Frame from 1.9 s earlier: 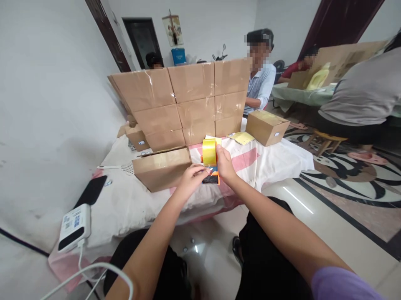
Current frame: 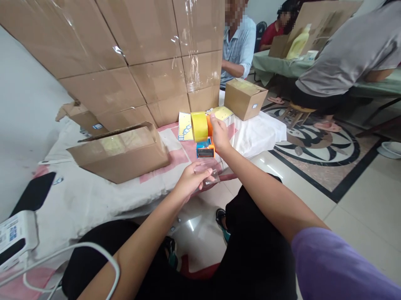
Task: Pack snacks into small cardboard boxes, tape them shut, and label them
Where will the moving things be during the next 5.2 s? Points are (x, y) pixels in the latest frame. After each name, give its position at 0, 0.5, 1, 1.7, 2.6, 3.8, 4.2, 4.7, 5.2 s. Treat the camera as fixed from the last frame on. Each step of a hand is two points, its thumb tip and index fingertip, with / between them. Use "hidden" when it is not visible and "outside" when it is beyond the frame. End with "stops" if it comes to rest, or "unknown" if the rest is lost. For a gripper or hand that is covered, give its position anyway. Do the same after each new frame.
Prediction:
orange and blue tape dispenser with yellow roll: (202, 134) (205, 137) (194, 149) (195, 147) (208, 124) (210, 132) (210, 133) (211, 125) (208, 129)
left hand: (213, 169)/(211, 168) (190, 161)/(187, 163) (186, 146)/(183, 128) (188, 137)/(183, 127) (206, 152)/(198, 143) (205, 152)/(193, 142) (206, 154)/(195, 141) (201, 156)/(192, 147) (200, 156)/(192, 155)
right hand: (212, 111)/(207, 123) (215, 111)/(210, 127) (199, 126)/(188, 134) (191, 125)/(186, 130) (201, 110)/(207, 112) (210, 108)/(210, 118) (211, 107)/(211, 119) (207, 111)/(210, 111) (207, 110)/(209, 115)

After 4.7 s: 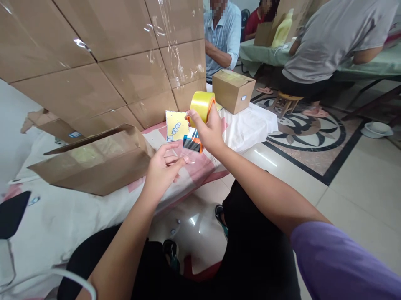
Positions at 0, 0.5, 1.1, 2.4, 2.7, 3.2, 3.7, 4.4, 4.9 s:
orange and blue tape dispenser with yellow roll: (198, 122) (194, 127) (194, 133) (192, 135) stops
left hand: (190, 157)/(180, 148) (189, 157)/(181, 156) (188, 158)/(182, 161) (185, 160)/(178, 164) (184, 160)/(177, 164) (183, 163)/(176, 168) (185, 162)/(175, 164) (191, 164)/(185, 172) (189, 166)/(185, 174)
right hand: (191, 107)/(196, 107) (190, 105)/(194, 111) (195, 104)/(196, 116) (193, 104)/(193, 118) (194, 102)/(191, 118) (196, 99)/(194, 116) (197, 96)/(193, 115) (194, 98)/(193, 112) (192, 100)/(190, 116)

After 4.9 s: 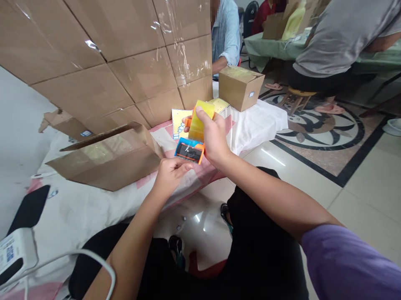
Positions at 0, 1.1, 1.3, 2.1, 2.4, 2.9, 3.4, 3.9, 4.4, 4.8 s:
small cardboard box: (108, 157) (108, 157) (108, 157) (108, 157) (108, 157) (108, 157) (108, 157) (108, 157) (119, 157) (123, 156)
orange and blue tape dispenser with yellow roll: (196, 133) (195, 133) (194, 132) (198, 128) (195, 135) (214, 117) (207, 122) (206, 117) stops
strip of clear tape: hidden hidden hidden hidden (183, 168) (177, 162) (156, 146) (132, 136) (98, 111) (19, 104)
left hand: (195, 164)/(191, 172) (187, 164)/(183, 174) (187, 164)/(181, 174) (184, 162)/(177, 175) (181, 162)/(177, 175) (174, 158)/(175, 171) (143, 138)/(151, 140) (130, 137)/(139, 143) (87, 143)/(86, 132) (100, 148)/(108, 138)
right hand: (199, 96)/(196, 114) (194, 98)/(196, 113) (191, 100)/(195, 111) (194, 96)/(195, 107) (195, 100)/(193, 116) (211, 89)/(210, 99) (208, 107)/(212, 106) (125, 125)/(129, 131) (97, 97)/(103, 108) (20, 96)/(49, 108)

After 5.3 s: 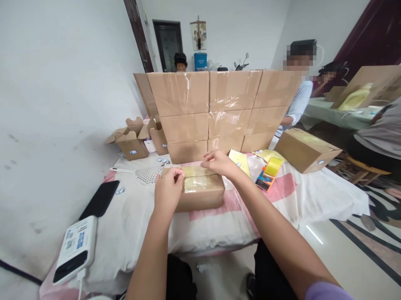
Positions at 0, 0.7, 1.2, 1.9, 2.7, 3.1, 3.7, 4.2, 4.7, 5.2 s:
small cardboard box: (195, 188) (189, 193) (188, 193) (186, 193) (185, 194) (186, 195) (187, 196) (194, 199) (207, 209) (221, 198)
strip of clear tape: (192, 170) (159, 178) (163, 182) (152, 185) (151, 189) (156, 181) (163, 188) (174, 184) (191, 185) (191, 185)
left hand: (182, 175)/(185, 176) (168, 178)/(166, 168) (165, 179)/(164, 168) (166, 181)/(165, 167) (166, 179)/(164, 167) (164, 177)/(165, 166) (169, 185)/(162, 168) (169, 186)/(170, 176) (184, 201)/(184, 188) (180, 195)/(180, 187)
right hand: (202, 166)/(204, 169) (168, 169)/(168, 174) (178, 178)/(177, 182) (166, 182)/(169, 188) (168, 177)/(168, 180) (173, 175)/(171, 177) (173, 175)/(172, 178) (169, 176)/(180, 169) (189, 169)/(201, 162) (243, 169)/(236, 167)

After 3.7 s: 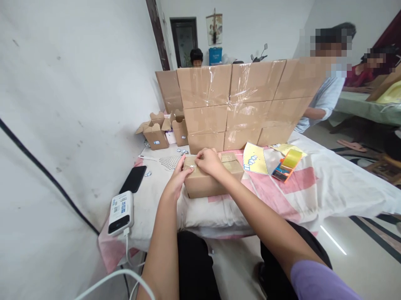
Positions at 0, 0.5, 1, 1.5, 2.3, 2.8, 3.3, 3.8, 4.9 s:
small cardboard box: (212, 175) (214, 176) (218, 179) (221, 171) stops
strip of clear tape: (193, 166) (199, 163) (207, 165) stops
small blue and white label sticker: hidden hidden hidden (254, 161) (252, 155) (258, 172) (263, 177) (269, 178) (267, 175)
blue and white cartoon sticker: hidden hidden hidden (252, 164) (252, 158) (256, 173) (260, 180) (267, 182) (263, 177)
left hand: (193, 168)/(186, 154) (193, 169)/(193, 161) (207, 181)/(206, 171) (203, 177)/(203, 170) (205, 177)/(204, 171) (261, 171)/(252, 171) (264, 177)/(255, 177) (268, 176)/(265, 178) (271, 180)/(263, 176)
right hand: (196, 160)/(195, 162) (192, 161)/(201, 156) (210, 156)/(220, 151) (260, 160)/(253, 158) (253, 158)/(252, 163) (264, 172)/(255, 172) (270, 178)/(268, 179) (272, 178)/(275, 179) (281, 182)/(271, 184)

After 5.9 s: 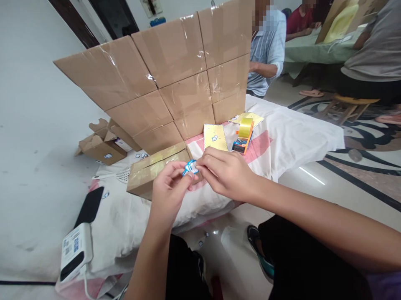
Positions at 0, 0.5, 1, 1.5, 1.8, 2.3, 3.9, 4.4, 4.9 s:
small cardboard box: (154, 171) (154, 171) (154, 171) (154, 171) (154, 171) (154, 171) (165, 172) (165, 174) (166, 177)
small blue and white label sticker: (192, 167) (196, 167) (199, 161) (204, 148) (218, 130) (238, 115) (194, 159) (196, 161) hidden
blue and white cartoon sticker: (187, 170) (190, 170) (195, 170) (213, 171) (216, 156) (216, 145) stops
left hand: (196, 173)/(190, 169) (198, 174)/(193, 170) (200, 173)/(196, 170) (217, 174)/(214, 171) (220, 154)/(218, 155) (219, 140)/(213, 140) (137, 168)/(132, 169) unknown
right hand: (201, 166)/(198, 168) (202, 161)/(200, 163) (205, 155)/(203, 157) (210, 148)/(208, 152) (222, 131)/(217, 127) (239, 115)/(238, 114) (195, 161)/(194, 162) (200, 169)/(194, 159) (186, 189)/(174, 151)

